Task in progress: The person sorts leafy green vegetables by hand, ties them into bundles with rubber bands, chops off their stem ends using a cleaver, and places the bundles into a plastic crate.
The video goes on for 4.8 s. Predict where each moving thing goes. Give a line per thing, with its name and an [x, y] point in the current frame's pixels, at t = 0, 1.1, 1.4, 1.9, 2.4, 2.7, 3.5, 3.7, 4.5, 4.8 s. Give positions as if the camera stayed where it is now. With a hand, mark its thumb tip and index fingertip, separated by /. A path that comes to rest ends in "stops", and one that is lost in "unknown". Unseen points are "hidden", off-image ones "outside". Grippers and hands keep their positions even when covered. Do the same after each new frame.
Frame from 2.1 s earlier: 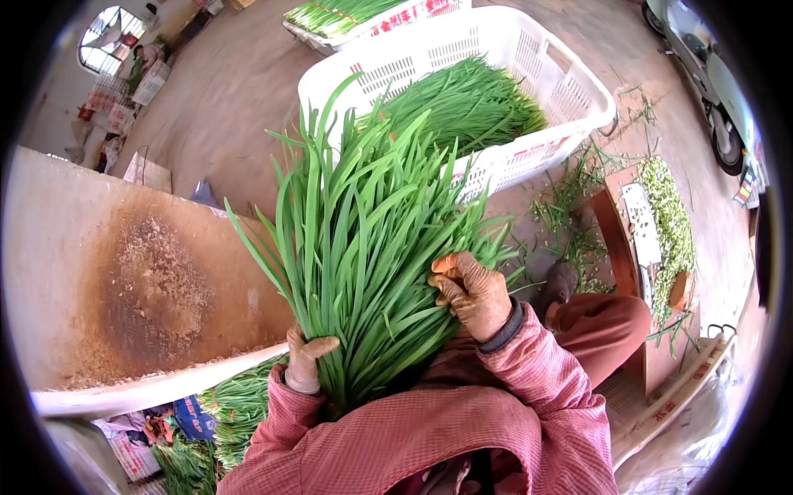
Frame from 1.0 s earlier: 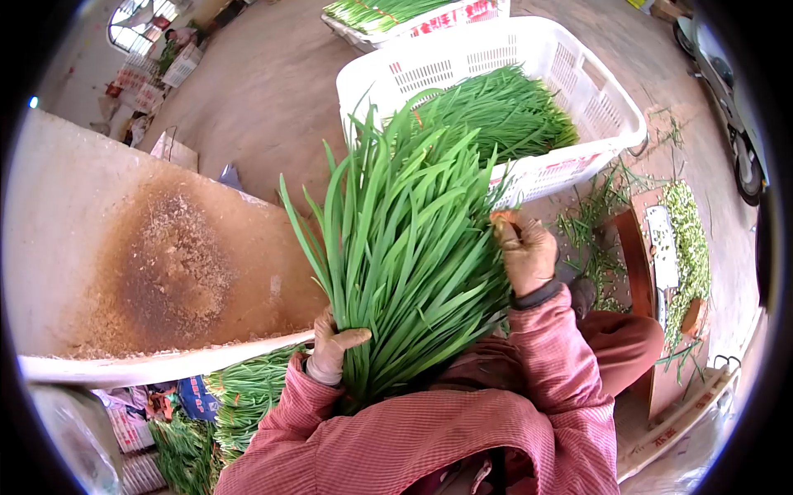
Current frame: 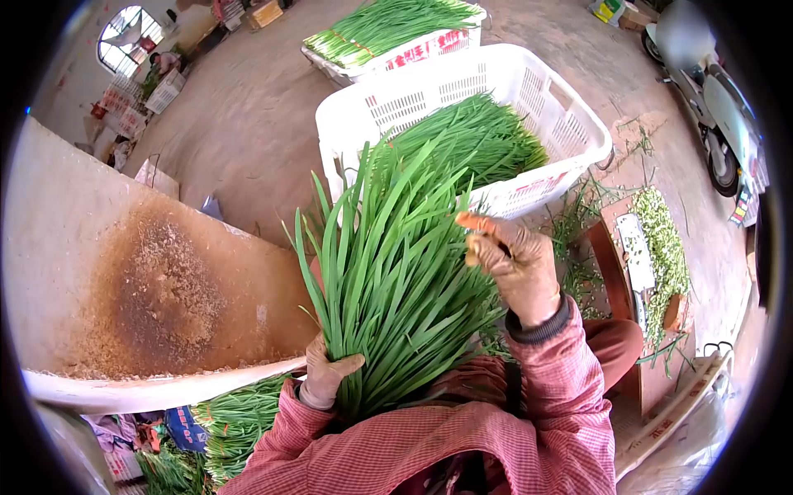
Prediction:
bundle of garlic chives with a red tie: [390, 285] [396, 285] [397, 298] [375, 282] [417, 168] [357, 197] [371, 285] [380, 280] [372, 281] [386, 288]
left hand: [361, 359]/[356, 328] [371, 359]/[363, 329] [376, 360]/[370, 327] [339, 344]/[331, 311] [292, 268]/[276, 196] [307, 196]/[346, 197] [350, 335]/[337, 303] [359, 335]/[347, 301] [341, 340]/[327, 305] [349, 342]/[335, 300]
right hand: [471, 246]/[466, 225] [447, 222]/[443, 206] [369, 210]/[365, 174] [520, 252]/[532, 205] [429, 318]/[381, 267] [358, 324]/[335, 275] [529, 258]/[539, 244] [462, 273]/[457, 236] [399, 365]/[410, 297] [446, 329]/[464, 279]

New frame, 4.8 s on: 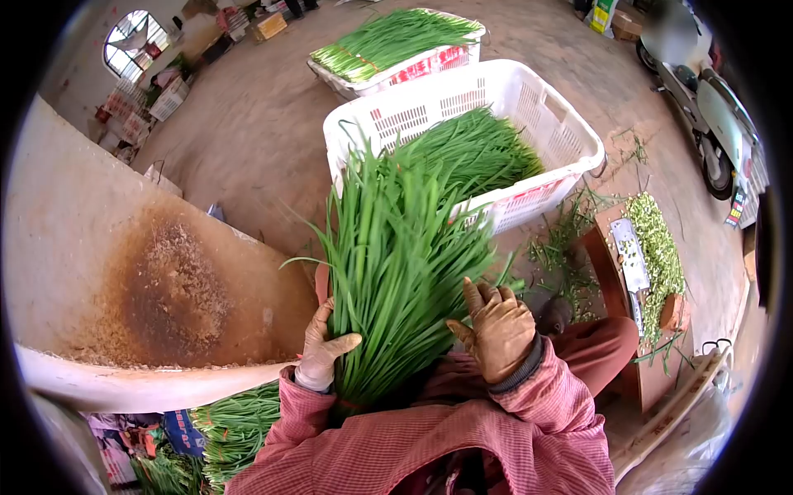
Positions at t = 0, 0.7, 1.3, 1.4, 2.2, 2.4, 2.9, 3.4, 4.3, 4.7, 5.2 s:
bundle of garlic chives with a red tie: [394, 285] [396, 286] [394, 278] [392, 277] [411, 290] [403, 290] [401, 285] [413, 286] [404, 294] [402, 296] [406, 287]
left hand: [358, 335]/[345, 296] [349, 321]/[344, 297] [355, 318]/[350, 294] [357, 319]/[349, 294] [380, 328]/[371, 295] [363, 322]/[361, 298] [370, 329]/[366, 305] [404, 333]/[361, 284] [385, 321]/[376, 267] [396, 320]/[375, 263] [395, 320]/[374, 264]
right hand: [451, 321]/[467, 274] [513, 276]/[519, 251] [407, 316]/[400, 305] [403, 319]/[399, 306] [440, 327]/[432, 314] [470, 319]/[460, 322] [449, 209]/[450, 203] [487, 202]/[491, 174] [476, 352]/[474, 317] [436, 266]/[426, 250] [455, 277]/[455, 241]

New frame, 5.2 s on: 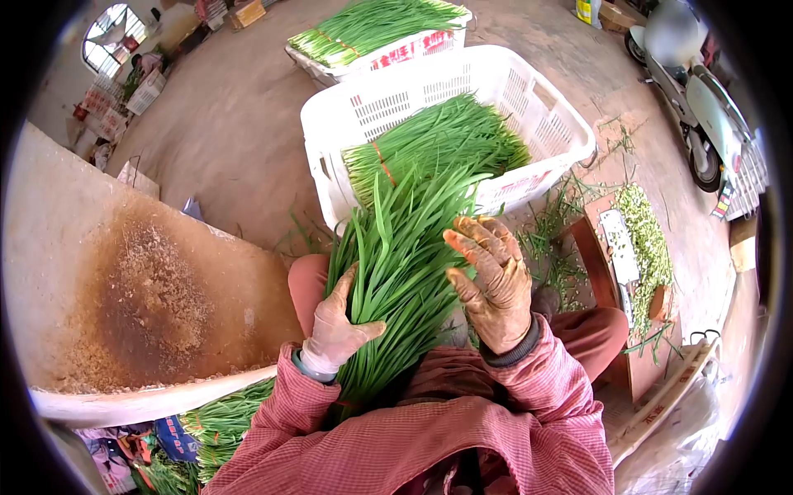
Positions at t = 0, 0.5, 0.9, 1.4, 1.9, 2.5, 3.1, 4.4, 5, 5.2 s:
bundle of garlic chives with a red tie: [394, 287] [412, 275] [409, 280] [453, 283] [450, 289] [439, 287] [348, 213] [467, 304] [470, 246] [466, 230]
left hand: [383, 323]/[359, 263] [390, 330]/[377, 275] [389, 328]/[380, 279] [419, 354]/[438, 314] [420, 358]/[445, 317] [419, 351]/[436, 305] [324, 181]/[338, 170] [434, 292]/[475, 247] [443, 246]/[446, 192] [483, 235]/[443, 135]
right hand: [450, 280]/[450, 242] [497, 180]/[493, 175] [456, 236]/[457, 225] [589, 238]/[587, 220] [550, 241]/[553, 235] [573, 245]/[579, 228] [390, 298]/[372, 284] [637, 222]/[652, 162] [579, 238]/[580, 131] [496, 208]/[488, 84]

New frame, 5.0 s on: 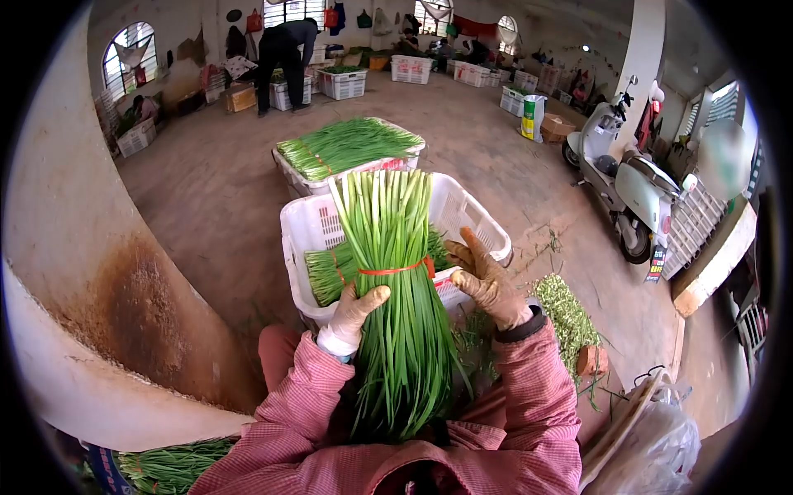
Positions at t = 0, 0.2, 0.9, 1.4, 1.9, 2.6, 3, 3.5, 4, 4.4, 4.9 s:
bundle of garlic chives with a red tie: [399, 297] [394, 272] [272, 334] [289, 322] [300, 330] [313, 346] [304, 353] [246, 273] [322, 150] [341, 157] [373, 282]
left hand: [383, 292]/[386, 269] [401, 275]/[386, 233] [275, 304]/[282, 300] [307, 328]/[272, 283] [315, 342]/[277, 291] [330, 354]/[310, 307] [324, 358]/[298, 310] [263, 244]/[228, 197] [353, 206]/[288, 110] [363, 167]/[355, 165] [346, 288]/[367, 296]
right hand: [453, 278]/[467, 230] [400, 250]/[407, 209] [331, 270]/[312, 275] [318, 273]/[311, 295] [349, 335]/[338, 326] [352, 282]/[350, 284] [340, 302]/[342, 286] [265, 327]/[307, 240] [286, 204]/[322, 165] [352, 177]/[333, 135] [362, 291]/[356, 286]

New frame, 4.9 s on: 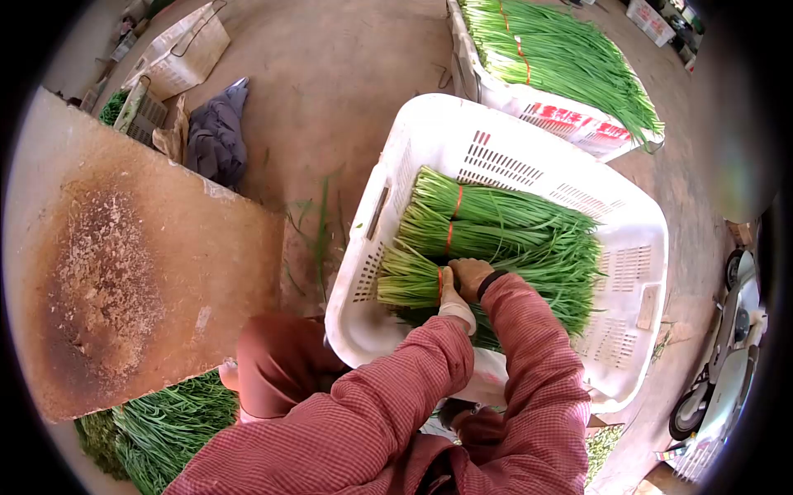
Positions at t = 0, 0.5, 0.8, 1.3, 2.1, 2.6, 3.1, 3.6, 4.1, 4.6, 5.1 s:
bundle of garlic chives with a red tie: [477, 287] [481, 272] [472, 272] [472, 271] [473, 286] [471, 286] [472, 287] [473, 288] [467, 287] [466, 295] [462, 294]
left hand: [437, 271]/[458, 287] [440, 264]/[443, 273] [436, 263]/[429, 304] [444, 261]/[444, 259] [443, 262]/[445, 262] [439, 263]/[441, 262] [441, 262]/[443, 261] [444, 266]/[446, 264] [435, 265]/[438, 263] stops
right hand: [452, 297]/[452, 276] [457, 272]/[458, 260] [450, 243]/[452, 218] [443, 245]/[449, 215] [485, 294]/[502, 263] [567, 316]/[584, 279] [573, 279]/[571, 273] [584, 283]/[584, 278] [573, 288]/[571, 288] [642, 324]/[669, 301] [566, 317]/[565, 314]

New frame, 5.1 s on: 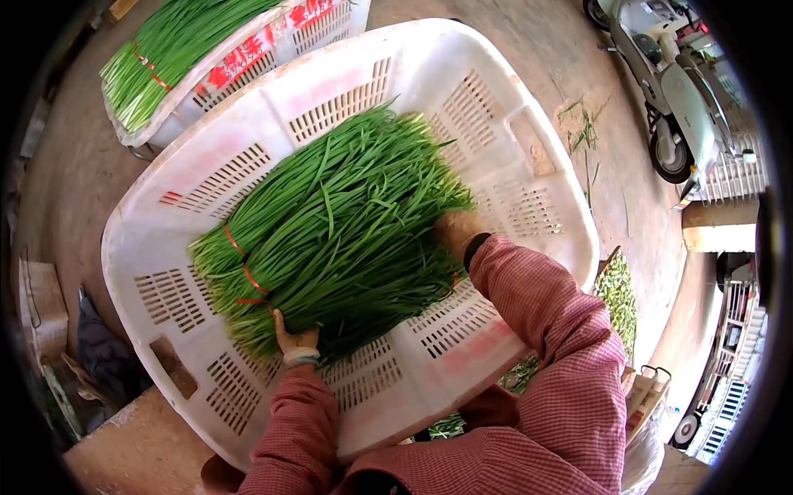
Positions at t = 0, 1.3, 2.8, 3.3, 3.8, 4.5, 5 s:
bundle of garlic chives with a red tie: [341, 291] [336, 288] [251, 379] [251, 379] hidden hidden hidden
left hand: [273, 313]/[281, 302] [276, 310]/[280, 301] [224, 414]/[209, 367] outside outside outside outside
right hand: [443, 230]/[442, 226] [396, 219]/[401, 218] [239, 310]/[211, 280] unknown

